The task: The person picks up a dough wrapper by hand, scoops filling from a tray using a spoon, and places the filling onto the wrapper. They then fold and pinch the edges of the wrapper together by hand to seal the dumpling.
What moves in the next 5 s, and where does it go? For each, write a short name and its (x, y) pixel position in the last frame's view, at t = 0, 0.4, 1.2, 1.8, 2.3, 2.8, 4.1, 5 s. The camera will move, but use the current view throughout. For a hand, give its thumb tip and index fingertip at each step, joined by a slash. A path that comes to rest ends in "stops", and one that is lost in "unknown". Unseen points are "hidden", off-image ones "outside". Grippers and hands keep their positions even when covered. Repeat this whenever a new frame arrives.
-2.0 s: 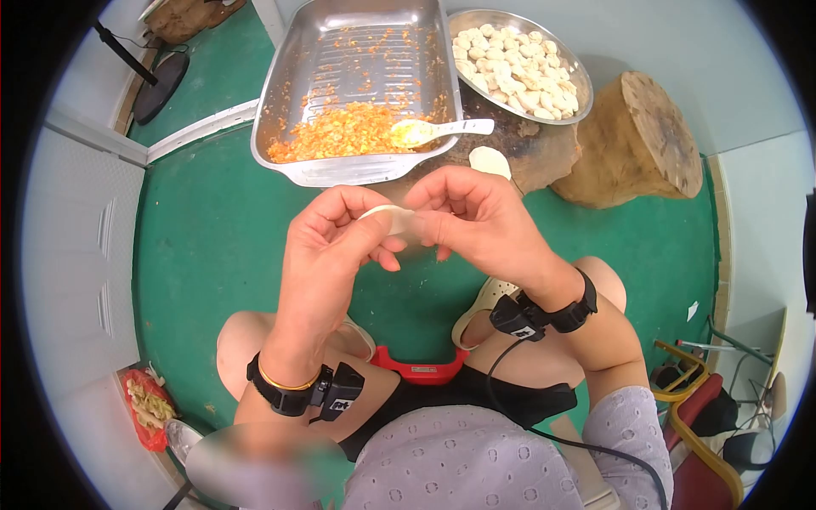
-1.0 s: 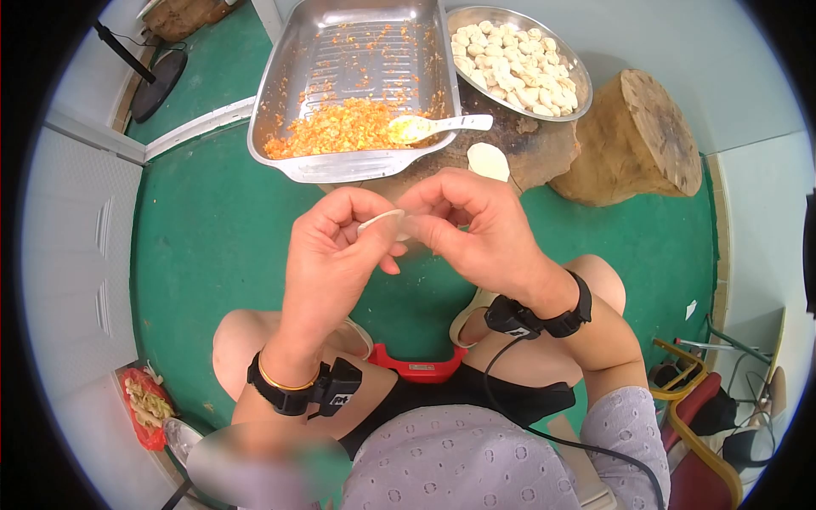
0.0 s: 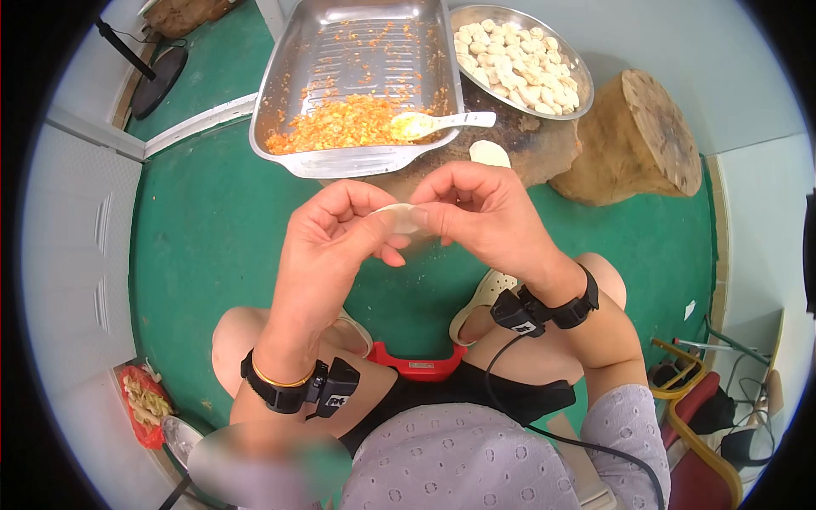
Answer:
small pleated dumpling: (400, 218) (404, 222) (404, 223) (398, 215) (413, 208) (333, 310) (364, 189) (374, 209)
left hand: (389, 211)/(395, 204) (393, 211)/(396, 211) (399, 219)/(397, 204) (392, 212)/(400, 203) (399, 210)/(408, 192) (302, 316)/(316, 291) (350, 181)/(357, 175) (366, 201)/(370, 197)
right hand: (418, 212)/(417, 207) (422, 218)/(423, 217) (419, 217)/(419, 212) (420, 208)/(418, 202) (435, 200)/(434, 197) (355, 286)/(358, 274) (385, 182)/(385, 178) (395, 206)/(393, 200)

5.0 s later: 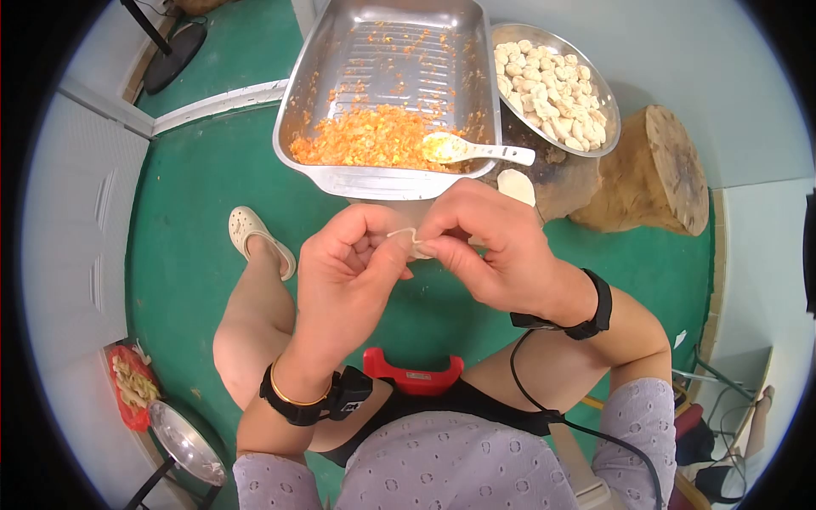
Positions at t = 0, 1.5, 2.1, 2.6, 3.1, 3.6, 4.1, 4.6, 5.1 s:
small pleated dumpling: (413, 244) (436, 235) (435, 241) (440, 240) (446, 241) (444, 240) (449, 235) (436, 218) (450, 230)
left hand: (405, 235)/(410, 231) (417, 225)/(424, 219) (422, 228)/(424, 223) (429, 235)/(434, 225) (434, 239)/(438, 227) (429, 235)/(432, 224) (429, 228)/(437, 213) (420, 217)/(434, 202) (439, 229)/(442, 209)
right hand: (435, 242)/(435, 238) (444, 230)/(444, 224) (450, 238)/(452, 234) (449, 238)/(453, 223) (453, 237)/(459, 226) (449, 233)/(449, 222) (452, 227)/(453, 223) (472, 211)/(467, 205) (463, 223)/(459, 208)

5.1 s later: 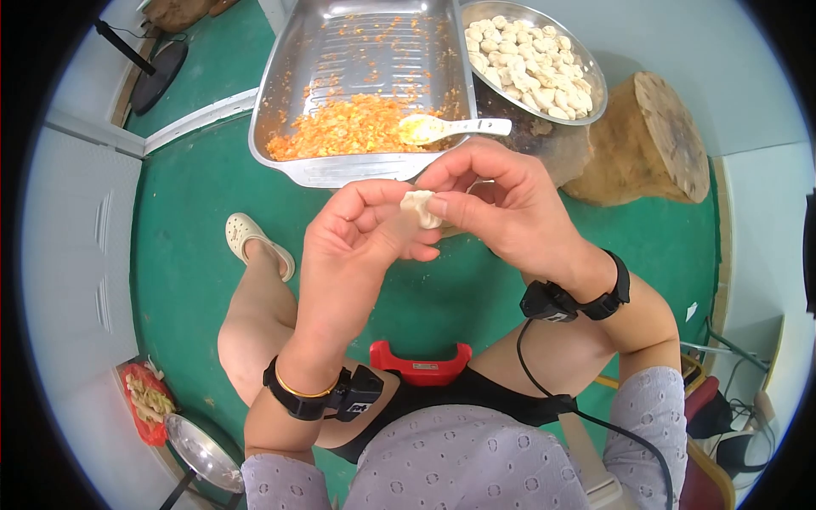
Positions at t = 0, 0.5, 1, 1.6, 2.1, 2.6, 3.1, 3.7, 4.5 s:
left hand: (409, 209)/(413, 189) (414, 213)/(416, 200) (408, 216)/(411, 205) (408, 221)/(410, 211) (411, 223)/(416, 206) (406, 226)/(412, 209) (419, 218)/(426, 196) (410, 211)/(415, 189) (409, 225)/(422, 199)
right hand: (434, 200)/(430, 185) (432, 205)/(432, 199) (430, 211)/(434, 207) (437, 215)/(440, 208) (439, 210)/(439, 202) (439, 215)/(440, 207) (436, 203)/(435, 195) (440, 204)/(435, 195) (445, 195)/(443, 223)

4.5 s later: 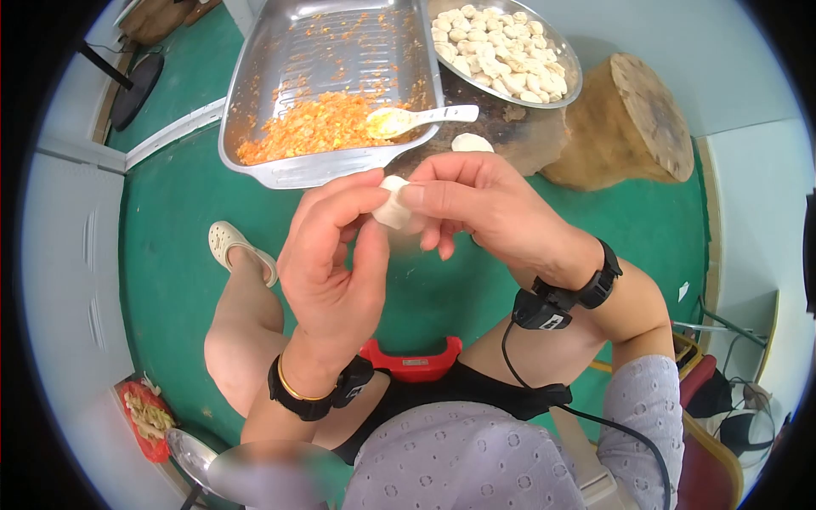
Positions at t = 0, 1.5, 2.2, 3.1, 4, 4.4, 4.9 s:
small pleated dumpling: (393, 203) (406, 194) (528, 90) hidden hidden hidden hidden
round dough wrapper: (472, 145) (472, 145) (472, 145) (478, 156) stops
left hand: (373, 220)/(382, 192) (390, 204)/(395, 177) (365, 212)/(388, 217) (388, 207)/(405, 216) (389, 208)/(406, 217) (397, 209)/(409, 219) (405, 212)/(416, 222)
right hand: (405, 186)/(407, 215) (416, 198)/(414, 185) (528, 70)/(532, 73) (473, 153)/(484, 135) (492, 140)/(488, 134) (495, 139)/(484, 134) (479, 144)/(475, 137)

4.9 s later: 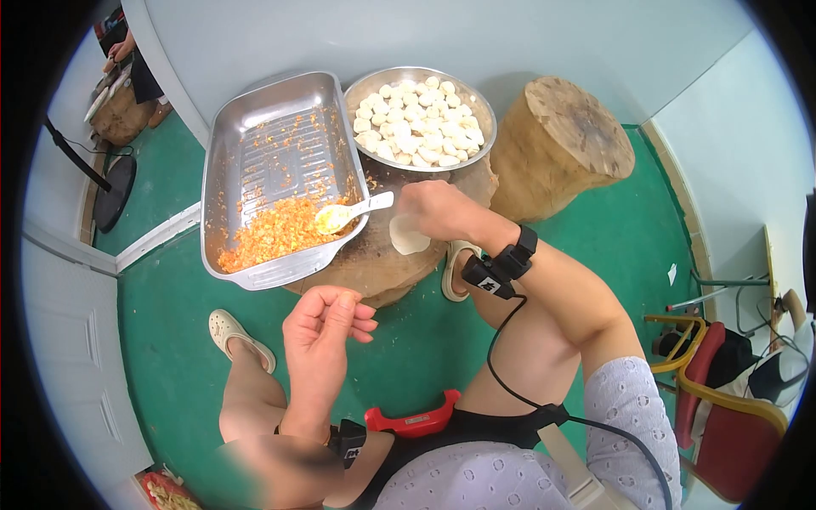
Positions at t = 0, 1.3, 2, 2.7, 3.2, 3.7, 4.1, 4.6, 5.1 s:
round dough wrapper: (408, 233) (311, 302) (307, 314) (330, 299) (358, 300) (315, 321) (312, 325) (299, 330) (325, 321)
white spoon: (351, 212) (351, 212) (340, 199) (335, 205) (346, 216) stops
crescent dumpling with crimped edge: hidden hidden hidden hidden hidden hidden (371, 127) (342, 271) (352, 289)
left hand: (346, 294)/(359, 299) (319, 292)/(326, 279) (327, 302)/(333, 294) (330, 297)/(337, 289) (359, 303)/(365, 297) (335, 318)/(345, 308) (337, 316)/(347, 309) (318, 302)/(328, 284) (350, 302)/(351, 284)
right hand: (409, 218)/(406, 212) (399, 212)/(402, 183) (338, 187)/(343, 186) (344, 197)/(339, 199) (373, 130)/(387, 132) (378, 139)/(381, 135) (381, 128)/(378, 124) (350, 261)/(341, 255) (365, 286)/(359, 278)

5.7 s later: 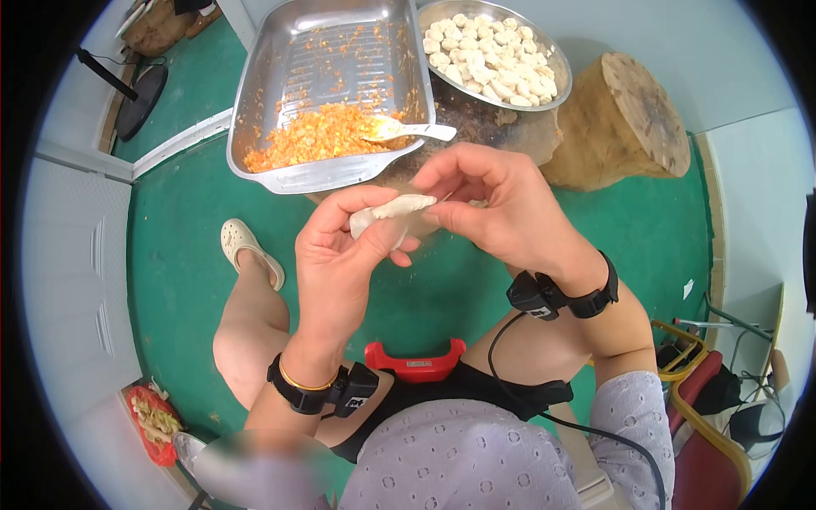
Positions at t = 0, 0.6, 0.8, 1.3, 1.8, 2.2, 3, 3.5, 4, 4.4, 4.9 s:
round dough wrapper: (376, 229) (378, 239) (380, 240) (386, 240) (376, 230) (376, 225) (387, 236) (384, 243) (375, 232) (373, 242) (368, 245)
crescent dumpling with crimped edge: (404, 208) (400, 201) (400, 203) (406, 201) (394, 192) (394, 193) (405, 197) (404, 208) (405, 211) (390, 226) (388, 227)
left hand: (393, 218)/(390, 191) (368, 199)/(387, 202) (367, 199)/(386, 203) (373, 206)/(392, 201) (368, 203)/(386, 189) (365, 204)/(382, 181) (374, 203)/(395, 194) (377, 206)/(392, 208) (384, 215)/(390, 198) (386, 229)/(389, 195) (381, 229)/(387, 198)
right hand: (430, 205)/(427, 188) (431, 183)/(422, 189) (424, 191)/(422, 201) (428, 186)/(430, 196) (431, 188)/(417, 185) (432, 192)/(417, 181) (427, 190)/(420, 184) (415, 201)/(416, 203) (417, 204)/(413, 197) (430, 218)/(427, 210) (428, 223)/(425, 217)

